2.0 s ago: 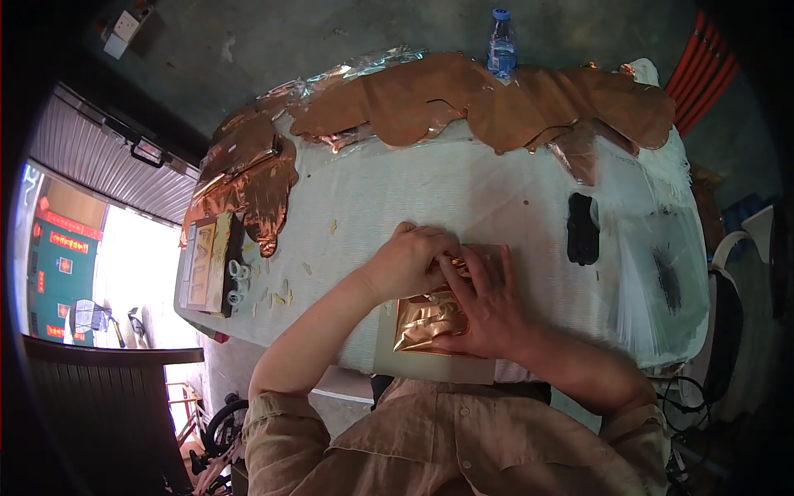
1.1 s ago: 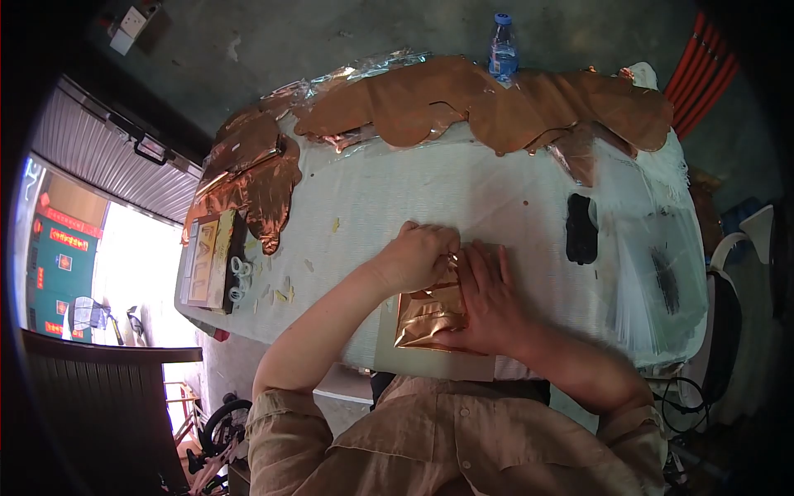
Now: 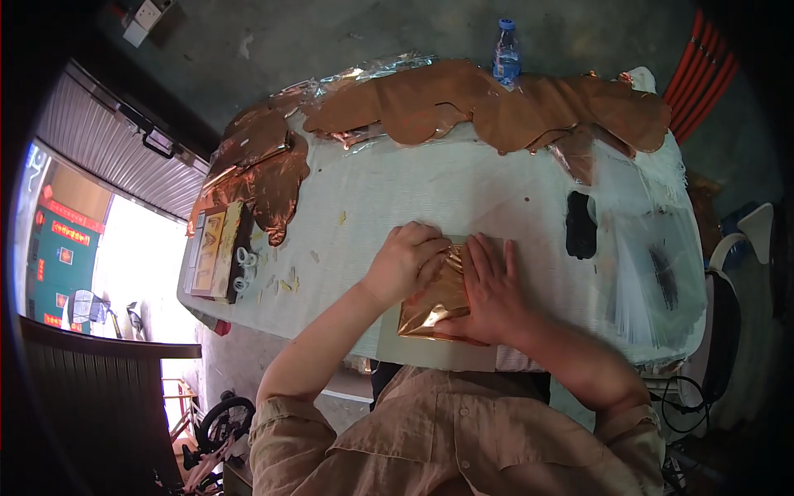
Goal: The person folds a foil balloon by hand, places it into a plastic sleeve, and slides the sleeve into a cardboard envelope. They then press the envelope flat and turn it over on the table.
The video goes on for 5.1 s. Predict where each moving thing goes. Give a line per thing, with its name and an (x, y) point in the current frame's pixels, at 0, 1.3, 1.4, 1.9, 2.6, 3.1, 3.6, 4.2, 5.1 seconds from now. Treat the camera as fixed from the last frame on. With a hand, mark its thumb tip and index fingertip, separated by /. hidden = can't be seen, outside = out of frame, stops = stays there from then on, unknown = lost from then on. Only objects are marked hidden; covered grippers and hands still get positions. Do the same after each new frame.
folded copper foil balloon: (444, 293) (444, 291) (444, 293) (448, 293) (499, 291) (495, 300) stops
tan cardboard backing card: (440, 300) (440, 300) (440, 300) (443, 301) (497, 303) (494, 304) (493, 305) (494, 301) (490, 298)
left hand: (438, 259)/(445, 245) (415, 242)/(422, 227) (429, 261)/(438, 242) (447, 322)/(456, 252) (506, 320)/(506, 251) (487, 340)/(503, 260) (462, 355)/(482, 267) (458, 345)/(475, 261) (630, 293)/(637, 287)
right hand: (439, 328)/(468, 248) (470, 341)/(480, 244) (469, 341)/(480, 244) (471, 342)/(481, 243) (496, 284)/(508, 240) (490, 306)/(511, 250) (490, 307)/(511, 251) (500, 313)/(513, 258) (498, 300)/(510, 258)

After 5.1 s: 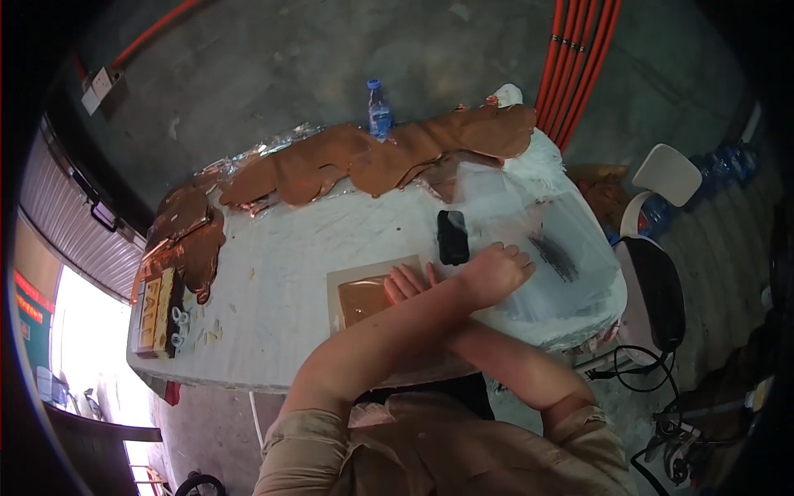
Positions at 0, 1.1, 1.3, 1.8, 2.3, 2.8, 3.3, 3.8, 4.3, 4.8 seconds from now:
clear plastic sleeve with printed warning: (550, 258) (279, 324) (273, 326) (265, 324) (269, 315) (242, 316) (213, 317) (252, 327) (262, 319) (262, 319)
left hand: (513, 278)/(519, 271) (223, 337)/(232, 330) (272, 338)/(275, 323) (295, 354)/(296, 339) (320, 311)/(306, 291) (279, 327)/(275, 313) (183, 215)/(179, 203) (270, 243)/(263, 233) (200, 273)/(196, 273) (193, 265)/(188, 260)

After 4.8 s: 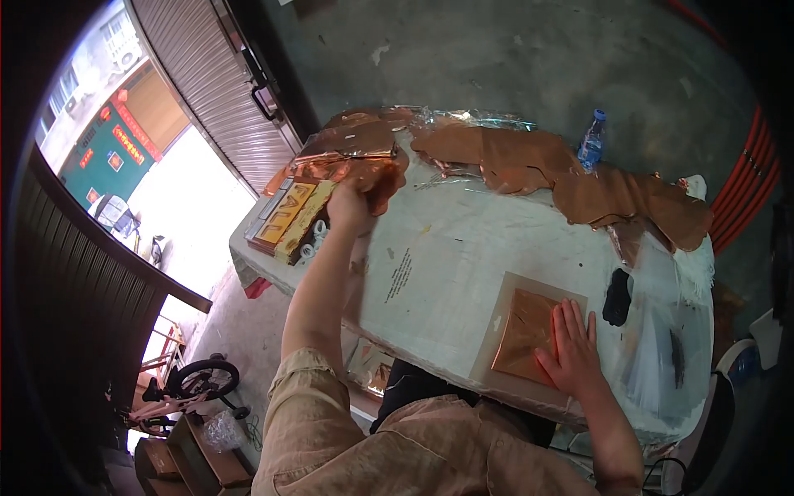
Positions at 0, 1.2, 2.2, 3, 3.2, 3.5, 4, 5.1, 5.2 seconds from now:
folded copper foil balloon: (535, 337) (535, 337) (535, 337) (535, 337) (535, 337) (498, 326) hidden (497, 328) (497, 328)
tan cardboard backing card: (531, 337) (531, 337) (531, 337) (531, 337) (531, 337) (497, 324) hidden (496, 329) (496, 329)
clear plastic sleeve with printed warning: (411, 279) (415, 285) (409, 287) (414, 292) stops
left hand: (362, 191)/(357, 184) (498, 296)/(496, 293) (449, 299)/(442, 288) (456, 319)/(458, 306) (454, 328)/(458, 307) (451, 333)/(448, 315) (446, 336)/(438, 321) (456, 321)/(450, 306) (456, 319)/(453, 306)
right hand: (540, 352)/(561, 307) (538, 350)/(560, 305) (502, 343)/(530, 297) (505, 341)/(528, 296) (504, 343)/(521, 298) (505, 341)/(520, 299) unknown

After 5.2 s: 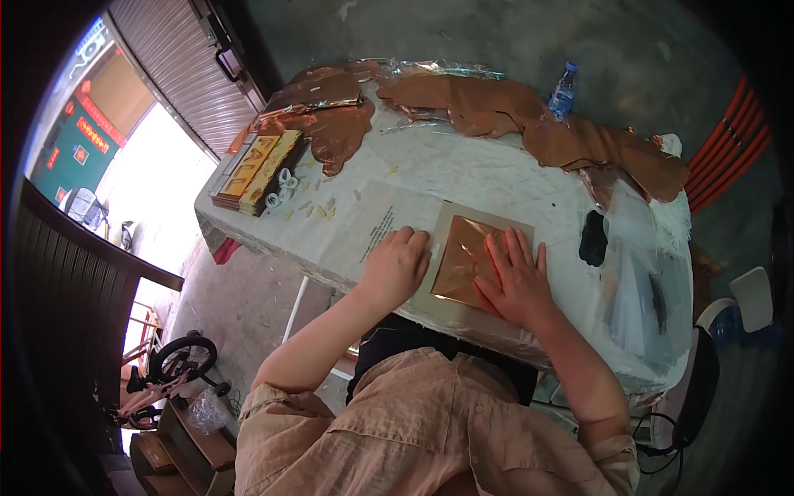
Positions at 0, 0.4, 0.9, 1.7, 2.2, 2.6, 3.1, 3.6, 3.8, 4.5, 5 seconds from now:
folded copper foil balloon: (471, 264) (471, 264) (472, 264) (472, 266) (472, 265) (478, 267) (474, 263) (454, 257) (427, 249) (432, 254) (424, 251)
tan cardboard backing card: (470, 265) (470, 265) (471, 265) (472, 267) (472, 266) (476, 268) (472, 264) (452, 258) (424, 250) (429, 255) (421, 252)
clear plastic sleeve with printed warning: (385, 237) (384, 237) (388, 241) (396, 241) (398, 240) (400, 240) (401, 241) (409, 244) (413, 247) (424, 254) (420, 252)
left hand: (427, 256)/(424, 242) (423, 266)/(422, 252) (434, 274)/(436, 251) (440, 280)/(437, 262) (451, 290)/(456, 240) (453, 294)/(457, 238) (457, 293)/(461, 234) (466, 296)/(472, 240) (471, 297)/(479, 235) unknown
right hand: (480, 280)/(493, 236) (480, 280)/(493, 236) (478, 281)/(494, 236) (477, 281)/(490, 236) (475, 289)/(493, 236) (504, 325)/(519, 239) (500, 323)/(517, 240) (480, 317)/(500, 236) (463, 296)/(470, 227) (454, 312)/(484, 230) (447, 306)/(477, 229)

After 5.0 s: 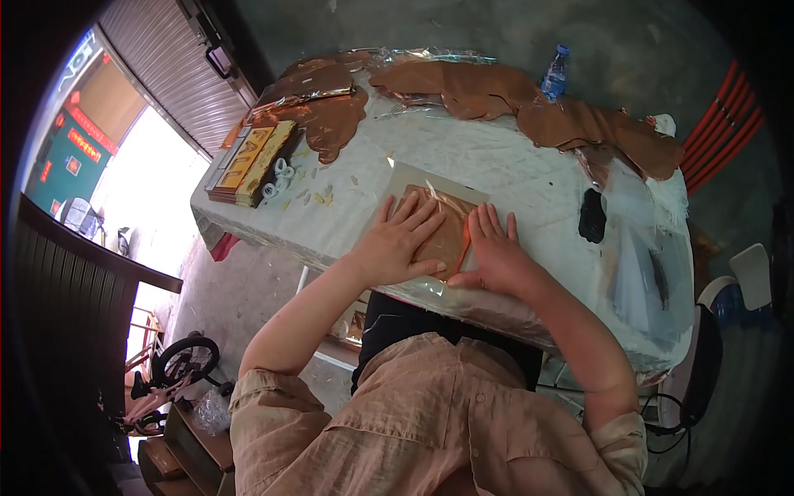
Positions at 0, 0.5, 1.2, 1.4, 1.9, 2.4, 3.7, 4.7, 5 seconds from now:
folded copper foil balloon: (424, 232) (425, 228) (440, 224) (435, 224) (427, 221) (421, 221) (421, 216) (432, 217) (438, 214)
tan cardboard backing card: (422, 233) (423, 229) (441, 224) (437, 224) (428, 221) (421, 221) (423, 217) (432, 217) (438, 214)
clear plastic sleeve with printed warning: (421, 233) (424, 229) (443, 227) (438, 228) (430, 225) (423, 225) (423, 219) (432, 217) (438, 214)
left hand: (439, 267)/(442, 211) (453, 295)/(450, 241) (452, 317)/(469, 287) (458, 317)/(470, 285) (454, 312)/(471, 285) (455, 319)/(470, 278) (450, 312)/(467, 278) (453, 241)/(456, 222) (467, 240)/(469, 220)
right hand: (450, 287)/(476, 209) (485, 227)/(491, 195) (483, 264)/(488, 263) (485, 261)/(486, 263) (484, 252)/(485, 254) (483, 250)/(484, 252) (462, 254)/(462, 253) (481, 276)/(477, 266) (579, 259)/(582, 254)

